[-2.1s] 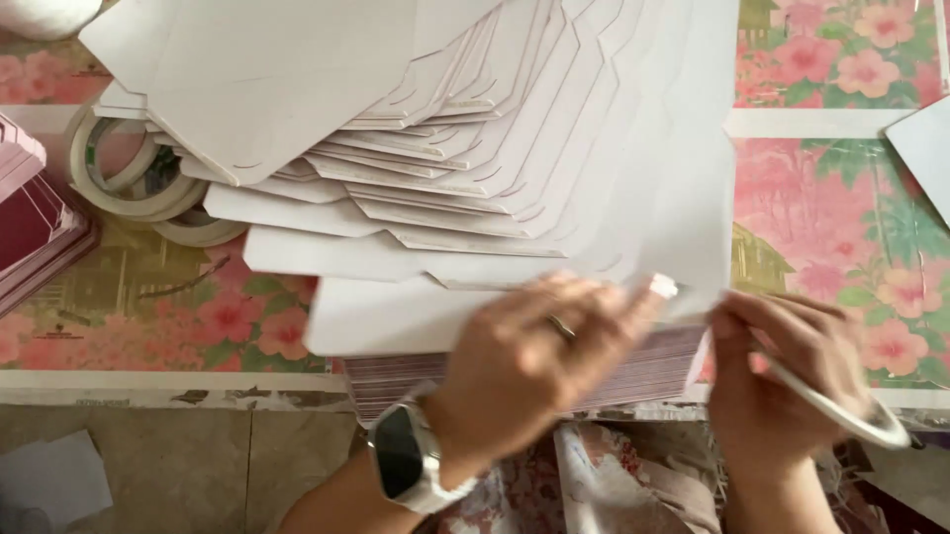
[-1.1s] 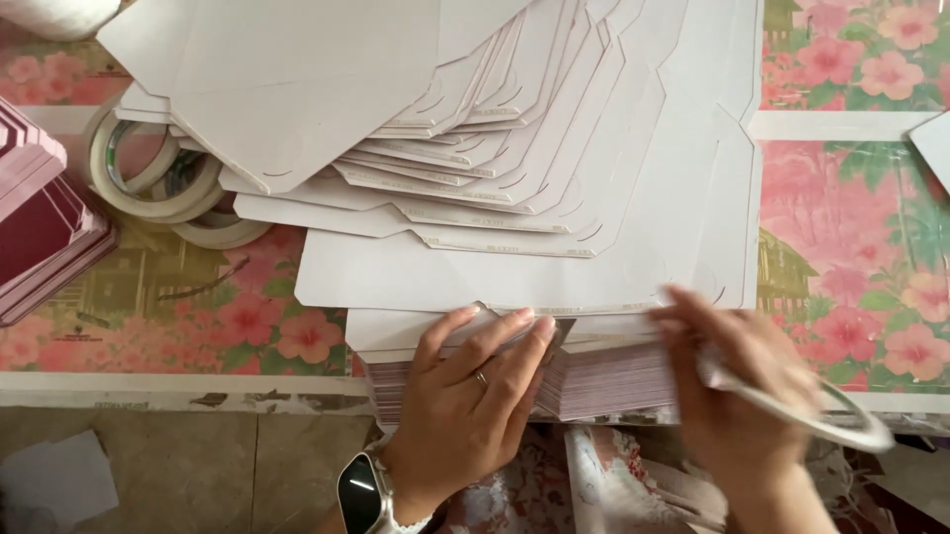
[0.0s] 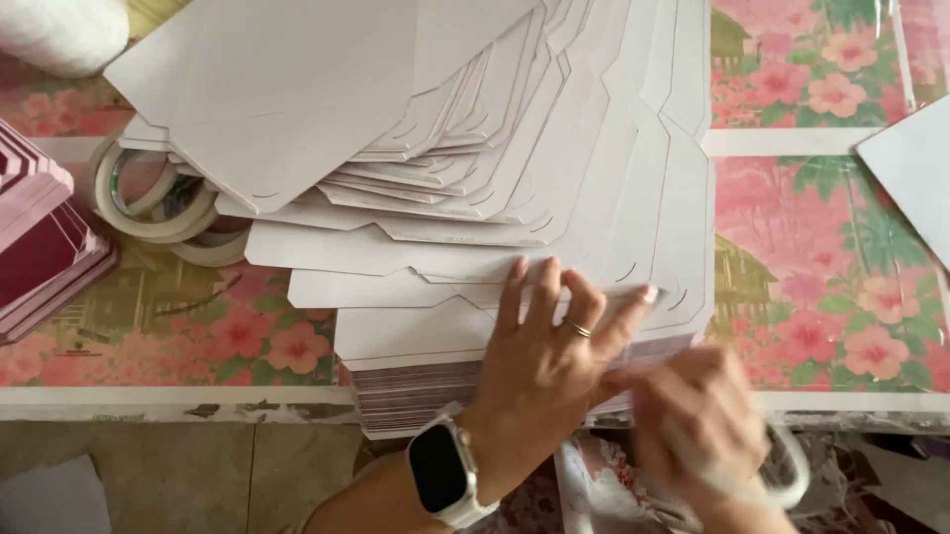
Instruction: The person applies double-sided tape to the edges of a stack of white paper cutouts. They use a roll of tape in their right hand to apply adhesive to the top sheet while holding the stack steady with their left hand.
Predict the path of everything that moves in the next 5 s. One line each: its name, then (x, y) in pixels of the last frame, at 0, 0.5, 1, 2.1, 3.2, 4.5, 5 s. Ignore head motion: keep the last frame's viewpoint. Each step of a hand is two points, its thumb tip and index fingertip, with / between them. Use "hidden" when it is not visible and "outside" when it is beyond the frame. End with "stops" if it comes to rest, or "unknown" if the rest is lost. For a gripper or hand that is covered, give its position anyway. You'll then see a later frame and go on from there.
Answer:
thin white double-sided tape roll: (750, 463) (809, 399) (809, 400) (686, 339) (641, 306) (749, 369) (814, 379)
small metal cutting blade: (658, 295) (569, 214) (544, 204) (565, 148) (433, 255) (511, 316) (537, 342)
stack of white paper cutouts: (520, 245) (560, 239) (540, 270) (476, 226) (457, 219) (516, 238) (503, 233)
left hand: (652, 378)/(647, 284) (530, 294)/(575, 203) (513, 243)/(539, 200) (503, 200)/(550, 134) (412, 298)/(417, 246) (511, 362)/(494, 305) (513, 380)/(528, 335)
right hand: (652, 382)/(641, 377) (757, 313)/(754, 298) (768, 317)/(766, 303) (600, 284)/(589, 253) (546, 253)/(539, 228) (644, 338)/(632, 301) (700, 310)/(706, 293)

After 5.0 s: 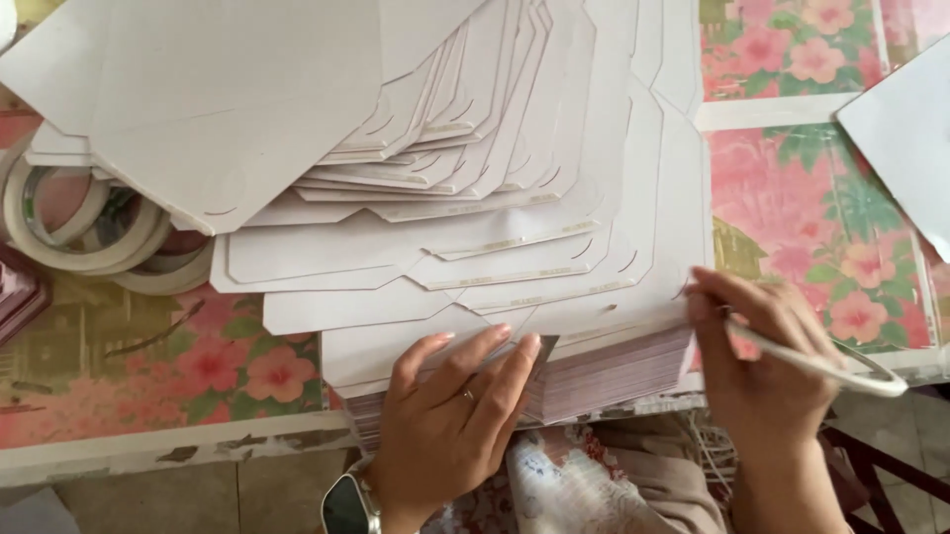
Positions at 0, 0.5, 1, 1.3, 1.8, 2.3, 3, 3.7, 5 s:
thin white double-sided tape roll: (819, 357) (808, 328) (821, 384) (815, 423) (701, 391) (803, 403) (844, 369) (829, 380) (817, 359)
small metal cutting blade: (545, 350) (720, 294) (638, 292) (583, 290) (387, 324) (556, 336) (566, 361) (645, 257) (546, 366)
stack of white paper cutouts: (497, 237) (526, 246) (525, 244) (523, 240) (511, 251) (499, 262) (522, 246) (536, 245) (524, 248)
left hand: (524, 392)/(535, 343) (669, 349)/(716, 299) (649, 355)/(619, 285) (575, 351)/(560, 287) (386, 353)/(367, 327) (524, 372)/(536, 333) (538, 385)/(556, 356) (586, 286)/(620, 252) (529, 384)/(541, 365)
right hand: (700, 295)/(706, 278) (694, 296)/(699, 304) (706, 315)/(710, 292) (689, 350)/(688, 334) (583, 350)/(581, 317) (686, 329)/(676, 305) (712, 306)/(719, 293) (718, 293)/(703, 289) (704, 297)/(722, 287)

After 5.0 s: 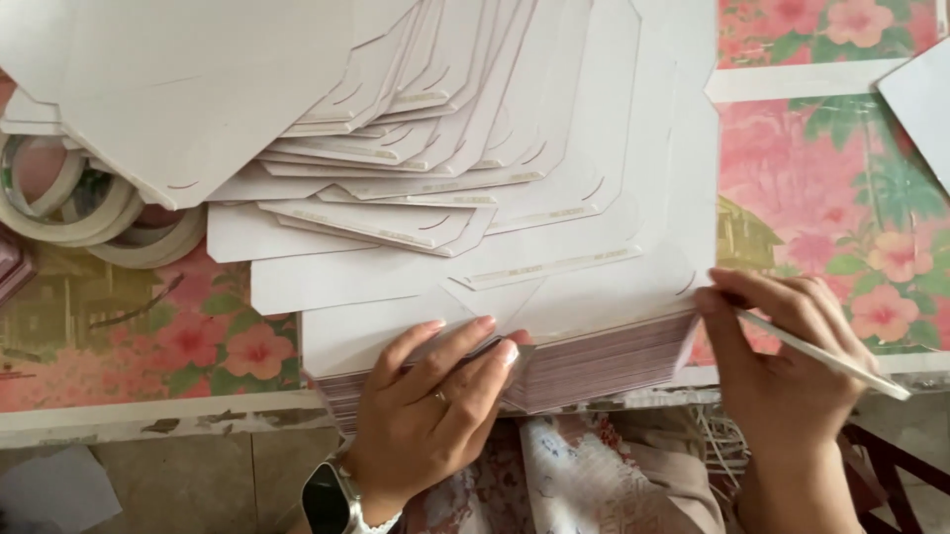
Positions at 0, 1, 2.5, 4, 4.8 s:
thin white double-sided tape roll: (824, 356) (809, 411) (672, 351) (696, 377) (874, 378)
small metal cutting blade: (520, 356) (632, 289) (489, 333) (532, 368) (778, 334)
stack of white paper cutouts: (497, 230) (498, 232) (444, 246) (472, 239) (479, 240)
left hand: (502, 373)/(511, 356) (639, 372)/(621, 279) (442, 376)/(468, 331) (483, 402)/(517, 359) (676, 339)/(736, 345)
right hand: (703, 285)/(723, 274) (705, 316)/(701, 300) (561, 301)/(547, 285) (581, 329)/(568, 294) (734, 285)/(736, 285)

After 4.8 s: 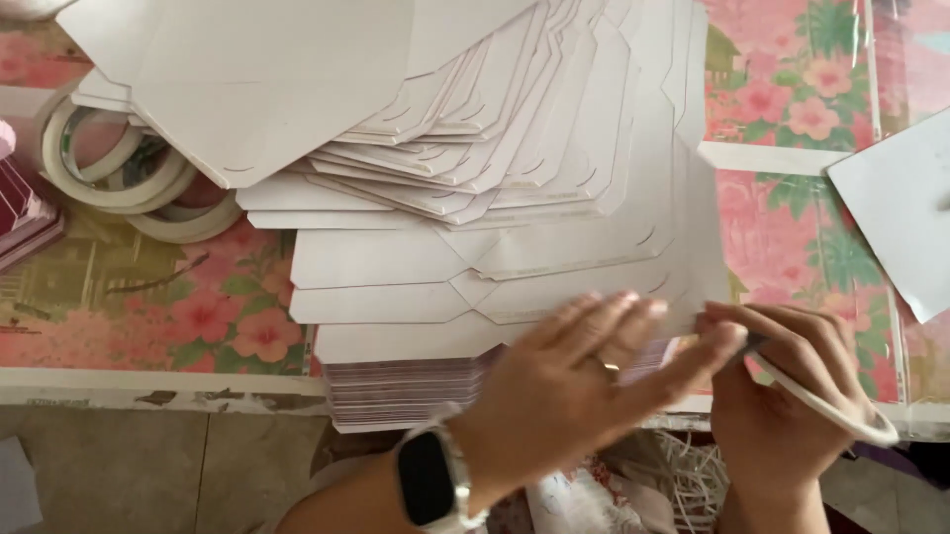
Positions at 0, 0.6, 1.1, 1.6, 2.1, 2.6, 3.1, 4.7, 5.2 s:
thin white double-sided tape roll: (824, 398) (742, 458) (727, 326) (755, 394) (661, 351) (650, 367) (690, 366) hidden (748, 276)
small metal cutting blade: (750, 344) (631, 311) (526, 240) (557, 266) (481, 230) (459, 287) (586, 296) hidden hidden
stack of white paper cutouts: (505, 245) (514, 240) (515, 238) (503, 235) (509, 233) (506, 243) (500, 246) (526, 193) (498, 230)
left hand: (662, 353)/(718, 341) (606, 391)/(629, 300) (484, 288)/(508, 226) (509, 270)/(541, 255) (425, 283)/(449, 232) (426, 324)/(444, 281) (549, 344)/(572, 292) unknown
right hand: (713, 312)/(715, 312) (639, 376)/(626, 370) (608, 298)/(606, 263) (728, 310)/(708, 278) (571, 304)/(553, 287) (558, 282)/(554, 266) (608, 297)/(609, 287) (713, 294)/(711, 274) (701, 216)/(691, 215)

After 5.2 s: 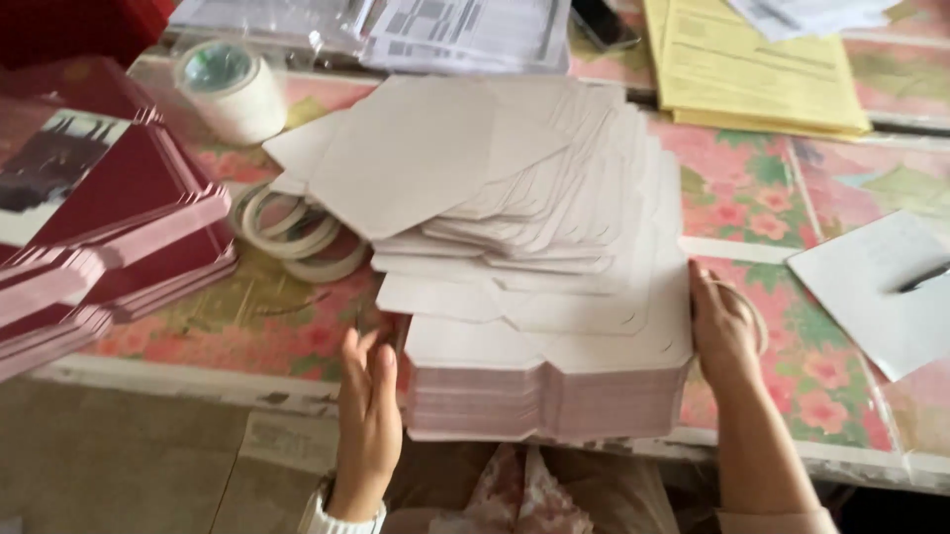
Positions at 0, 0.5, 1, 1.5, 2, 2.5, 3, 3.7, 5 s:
thin white double-sided tape roll: (739, 317) (729, 319) (780, 399) (690, 390) (702, 391) (790, 413) (819, 411) (708, 436) (782, 444)
small metal cutting blade: hidden hidden hidden (565, 389) (543, 388) (566, 393) (711, 350) (551, 378) (628, 362)
stack of white paper cutouts: (542, 282) (540, 264) (548, 288) (550, 301) (560, 302) (565, 299) (568, 293) (556, 299) (545, 305)
left hand: (382, 356)/(358, 326) (435, 348)/(384, 303) (476, 388)/(466, 349) (537, 415)/(559, 385) (528, 406)/(539, 375) (545, 410)/(562, 384) (657, 365)/(697, 341) (532, 405)/(541, 367) (646, 416)/(620, 357)
right hand: (695, 269)/(689, 276) (673, 278)/(687, 259) (723, 361)/(733, 347) (615, 390)/(607, 357) (626, 396)/(605, 371) (694, 380)/(699, 368) (711, 361)/(727, 357) (623, 396)/(616, 363) (692, 382)/(693, 367)

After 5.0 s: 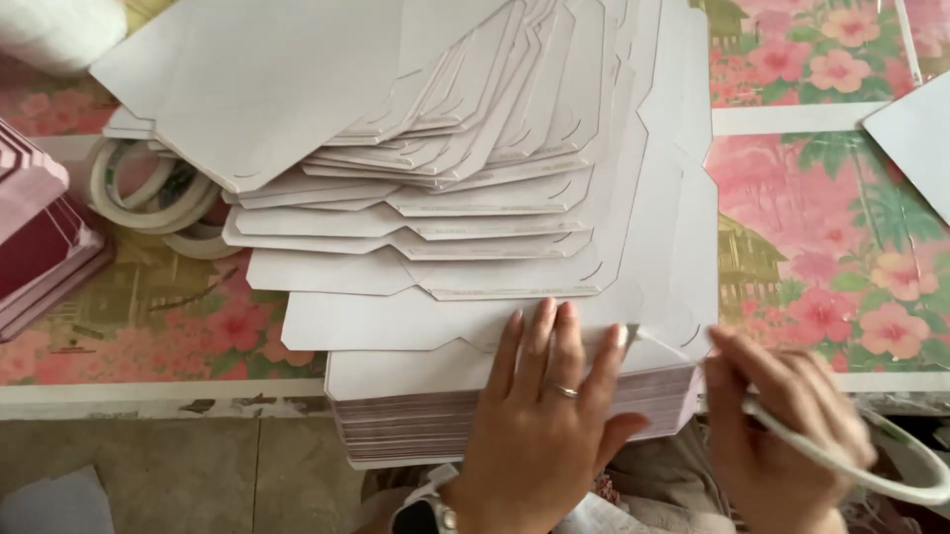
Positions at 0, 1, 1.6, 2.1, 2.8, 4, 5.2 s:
thin white double-sided tape roll: (852, 448) (753, 370) (726, 434) (711, 421) (817, 401) (834, 406) (796, 443)
small metal cutting blade: (629, 338) (545, 315) (528, 267) (481, 345) (658, 333) (535, 389) (564, 354)
stack of white paper cutouts: (512, 267) (503, 252) (503, 263) (485, 266) (505, 271) (520, 265) (508, 264)
left hand: (654, 414)/(618, 330) (495, 327)/(535, 298) (486, 306)/(509, 260) (450, 382)/(473, 335) (666, 409)/(644, 327) (530, 410)/(523, 380) (543, 394)/(549, 351)
right hand: (720, 352)/(722, 334) (618, 315)/(623, 298) (615, 359)/(593, 333) (604, 342)/(596, 307) (692, 346)/(687, 311) (708, 343)/(719, 324) (663, 393)/(655, 361)

